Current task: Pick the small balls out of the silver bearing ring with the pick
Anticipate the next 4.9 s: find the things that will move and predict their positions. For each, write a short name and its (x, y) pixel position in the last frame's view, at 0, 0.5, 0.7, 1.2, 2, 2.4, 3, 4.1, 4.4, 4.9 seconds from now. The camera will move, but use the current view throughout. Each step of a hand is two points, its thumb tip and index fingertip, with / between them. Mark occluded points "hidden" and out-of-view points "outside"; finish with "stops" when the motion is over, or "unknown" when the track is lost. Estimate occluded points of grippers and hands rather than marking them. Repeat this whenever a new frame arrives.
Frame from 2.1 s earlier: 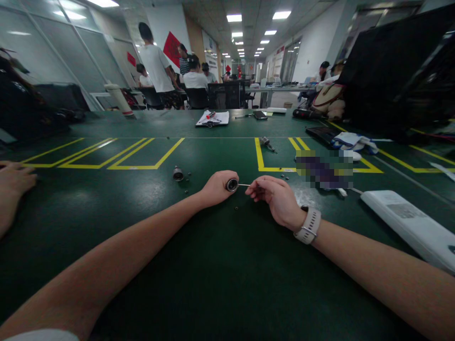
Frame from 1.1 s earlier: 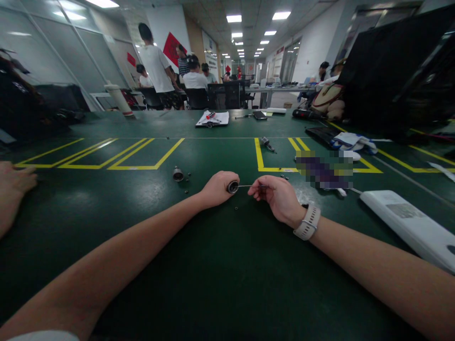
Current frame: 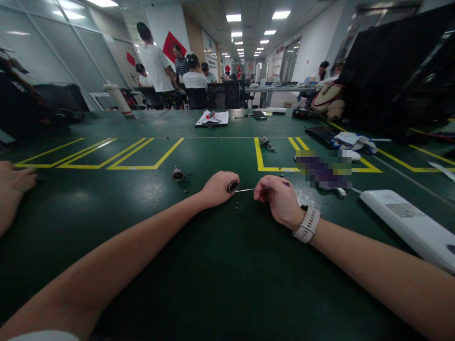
silver bearing ring: (232, 187) (232, 185) (231, 184) (233, 187) (233, 187) (233, 186) (233, 186) (203, 145) (199, 153) (212, 184)
purple-handled pick: (264, 188) (255, 189) (255, 190) (259, 188) (260, 188) (258, 189) (261, 188) (233, 202) (236, 245) (274, 203)
left hand: (234, 188)/(234, 190) (238, 186)/(234, 187) (239, 186)/(233, 187) (235, 189)/(235, 191) (235, 188)/(235, 190) (233, 187)/(234, 189) (233, 187)/(234, 189) (217, 141)/(212, 148) (214, 150)/(212, 157) (227, 186)/(225, 176)
right hand: (261, 182)/(259, 193) (250, 185)/(245, 195) (251, 184)/(245, 193) (256, 181)/(251, 193) (259, 180)/(255, 190) (254, 183)/(251, 193) (257, 181)/(254, 189) (229, 209)/(223, 204) (245, 258)/(226, 260) (268, 196)/(265, 205)

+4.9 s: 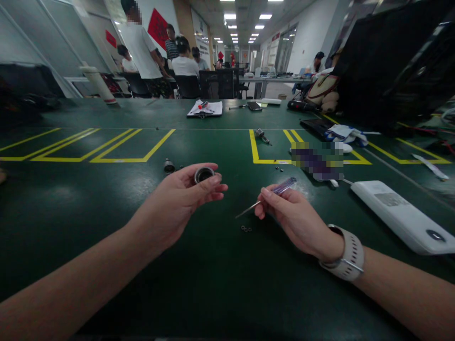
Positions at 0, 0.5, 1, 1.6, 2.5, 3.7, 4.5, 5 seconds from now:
silver bearing ring: (205, 176) (224, 201) (229, 208) (231, 210) (234, 218) (242, 216) (240, 208) (245, 212)
purple-handled pick: (270, 195) (275, 202) (275, 201) (276, 199) (282, 225) (274, 208) (281, 199) (277, 203)
small metal ball: (250, 229) (250, 229) (251, 227) (251, 222) hidden hidden (248, 214) (248, 214)
left hand: (221, 178)/(219, 168) (227, 210)/(230, 190) (234, 214)/(236, 197) (237, 214)/(237, 200) (240, 226)/(241, 207) (244, 227)/(251, 209) (243, 219)/(245, 199) (246, 221)/(250, 203)
right hand: (264, 188)/(261, 198) (265, 197)/(264, 208) (265, 193)/(265, 207) (271, 188)/(272, 199) (264, 229)/(255, 230) (259, 207)/(259, 219) (271, 192)/(269, 203) (262, 200)/(262, 211)

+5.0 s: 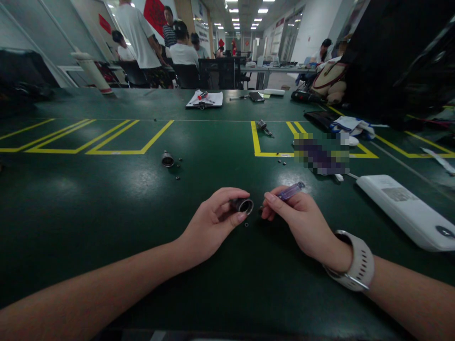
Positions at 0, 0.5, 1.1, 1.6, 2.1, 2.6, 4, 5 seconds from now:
silver bearing ring: (245, 207) (242, 203) (232, 195) (232, 199) (229, 205) (227, 196) (231, 197) (232, 199)
purple-handled pick: (279, 198) (283, 201) (277, 206) (279, 221) (272, 235) (279, 190) (281, 195) (279, 210)
left hand: (246, 216)/(250, 198) (245, 214)/(248, 194) (236, 199)/(235, 182) (237, 205)/(237, 188) (237, 202)/(237, 193) (235, 199)/(229, 185) (236, 202)/(229, 188) (238, 201)/(235, 189)
right hand: (263, 194)/(263, 206) (267, 198)/(268, 210) (262, 204)/(263, 218) (260, 222)/(251, 221) (255, 237)/(244, 236) (269, 184)/(267, 194) (274, 197)/(267, 200) (263, 212)/(253, 210)

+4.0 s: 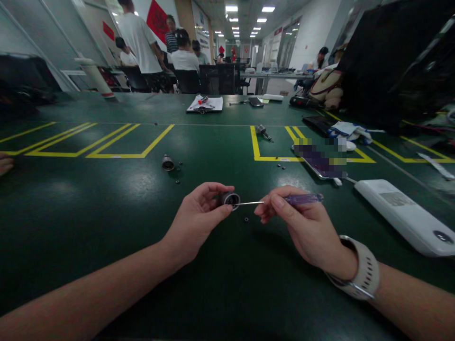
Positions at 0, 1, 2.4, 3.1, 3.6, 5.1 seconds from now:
purple-handled pick: (280, 200) (279, 215) (275, 217) (277, 218) (276, 210) (266, 247)
right hand: (273, 201)/(267, 204) (263, 217)/(253, 214) (259, 218)/(249, 219) (260, 219)/(250, 219) (261, 211)/(254, 214) (252, 244)/(242, 239)

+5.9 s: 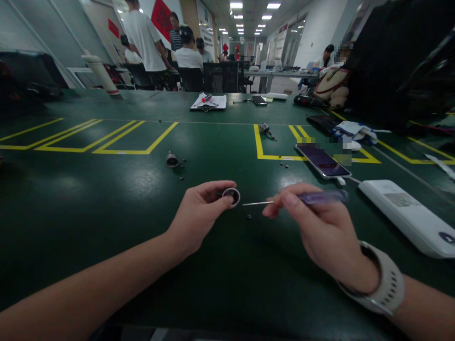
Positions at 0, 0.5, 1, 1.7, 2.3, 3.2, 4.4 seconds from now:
silver bearing ring: (231, 197) (232, 193) (233, 193) (237, 202) (235, 204) (226, 170) (223, 173)
purple-handled pick: (296, 199) (282, 196) (279, 191) (282, 223) (275, 231) (263, 175) (258, 184)
small metal ball: (250, 216) (250, 216) (244, 204) hidden hidden hidden hidden
left hand: (238, 198)/(237, 184) (238, 198)/(233, 182) (237, 197)/(233, 185) (240, 200)/(244, 190) (239, 201)/(243, 193) (241, 177)/(234, 171) (235, 171)/(226, 176)
right hand: (282, 199)/(275, 207) (267, 194)/(267, 207) (277, 182)/(273, 193) (263, 223)/(253, 222) (257, 232)/(247, 227) (252, 168)/(249, 172) (245, 181)/(240, 182)

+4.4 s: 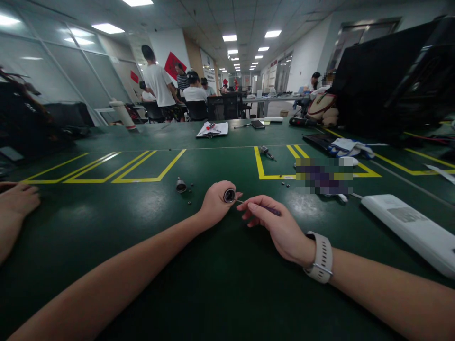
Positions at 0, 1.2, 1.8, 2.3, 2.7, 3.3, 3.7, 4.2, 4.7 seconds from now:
left hand: (240, 194)/(232, 198) (243, 199)/(234, 201) (236, 202)/(235, 204) stops
right hand: (249, 204)/(244, 205) (254, 198)/(249, 201) (257, 198)/(255, 203) (258, 199)/(256, 207) (246, 212)/(241, 215) (246, 209)/(238, 212) (246, 212)/(241, 217) (253, 200)/(247, 203) (252, 201)/(247, 204)

